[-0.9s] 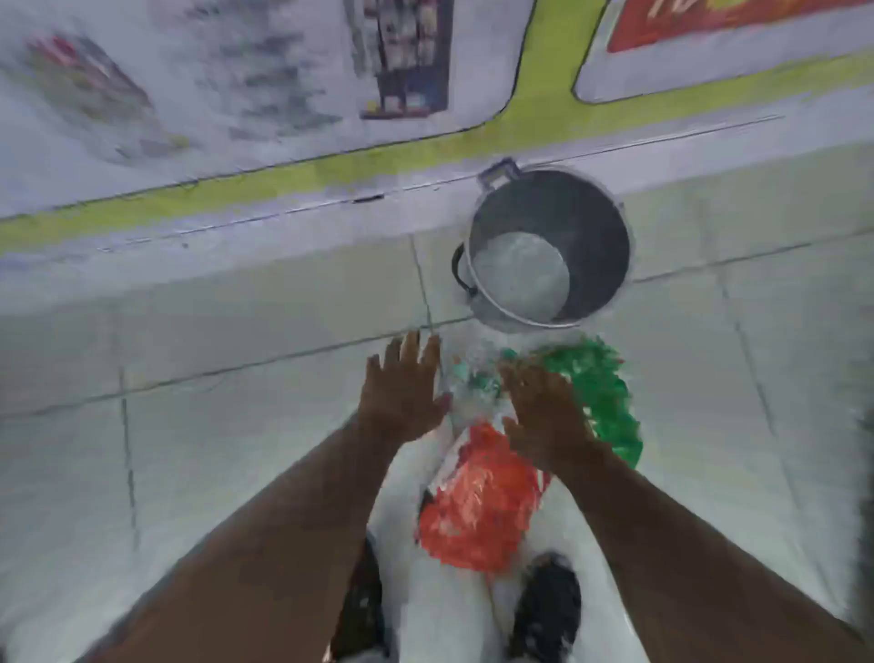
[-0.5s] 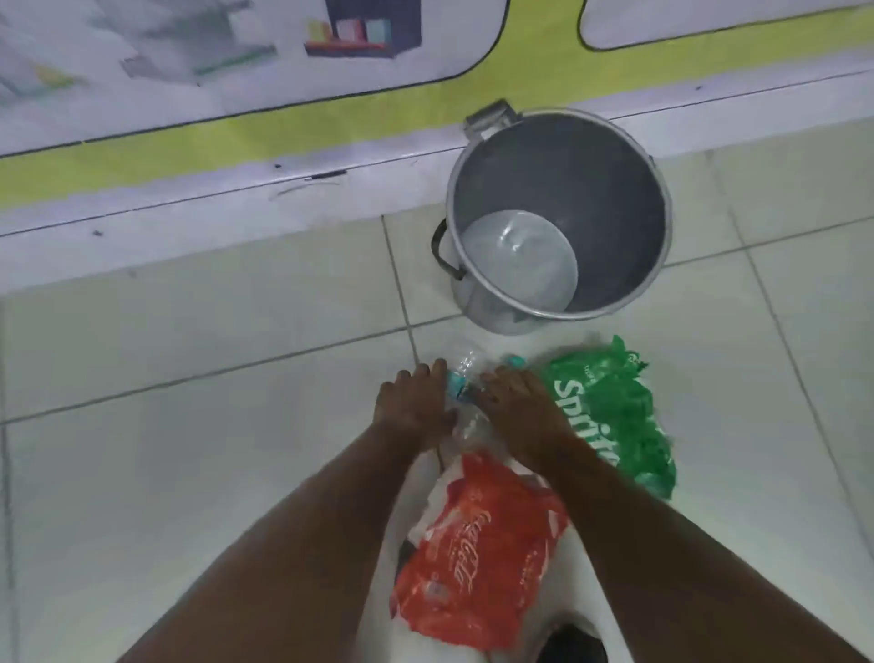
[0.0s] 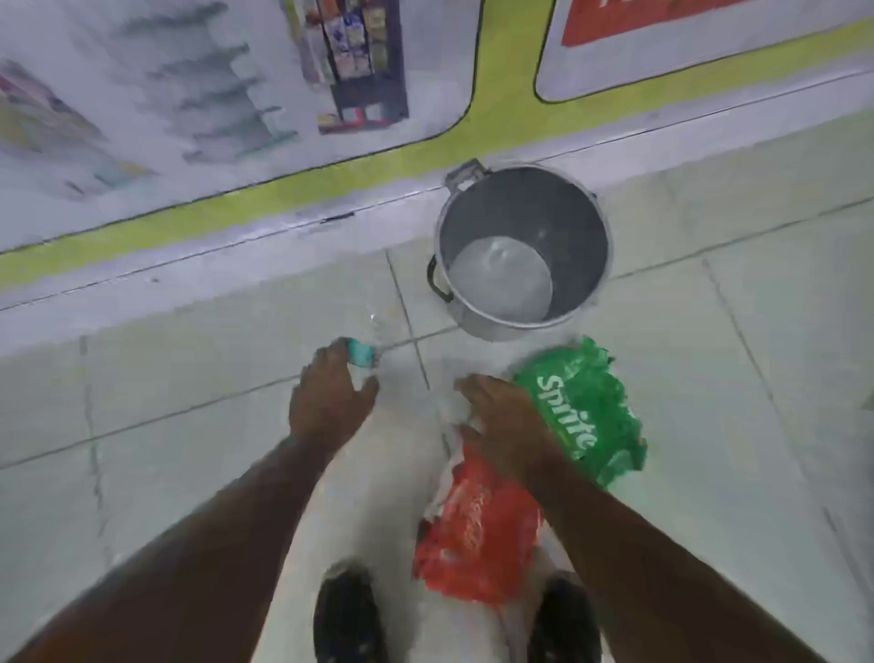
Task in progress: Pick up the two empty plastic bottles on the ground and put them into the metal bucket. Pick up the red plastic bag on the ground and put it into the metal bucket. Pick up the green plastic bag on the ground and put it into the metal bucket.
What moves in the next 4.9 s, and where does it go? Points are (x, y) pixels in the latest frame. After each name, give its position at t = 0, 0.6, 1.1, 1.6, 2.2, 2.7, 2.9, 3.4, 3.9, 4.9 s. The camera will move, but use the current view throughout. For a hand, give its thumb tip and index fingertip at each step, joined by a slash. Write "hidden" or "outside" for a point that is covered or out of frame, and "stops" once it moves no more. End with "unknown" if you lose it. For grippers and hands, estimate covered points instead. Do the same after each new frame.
clear plastic bottle with teal label: (362, 349) (510, 210) (513, 270) (513, 270) (513, 270) (513, 270) (513, 270) hidden hidden hidden
clear plastic bottle with teal label: (453, 405) (627, 215) (701, 232) (556, 184) (514, 299) (514, 299) (514, 299) hidden hidden hidden
red Coca-Cola plastic bag: (478, 526) (478, 526) (478, 526) (478, 526) (478, 526) (478, 526) (478, 523) (535, 370) (558, 165) (523, 227)
left hand: (374, 381)/(348, 348) (525, 243)/(493, 195) (499, 277)/(464, 181) (426, 295)/(389, 196) (378, 367)/(345, 286) (363, 428)/(338, 358) (378, 416)/(355, 343) (378, 366)/(319, 255) (407, 220)/(349, 92) (412, 368)/(393, 307)
right hand: (466, 445)/(462, 395) (642, 247)/(673, 191) (709, 254)/(753, 212) (537, 205)/(589, 176) (512, 424)/(500, 387) (507, 476)/(507, 466) (507, 463)/(514, 460) (616, 318)/(616, 318) (648, 109)/(644, 102) (540, 378)/(527, 360)

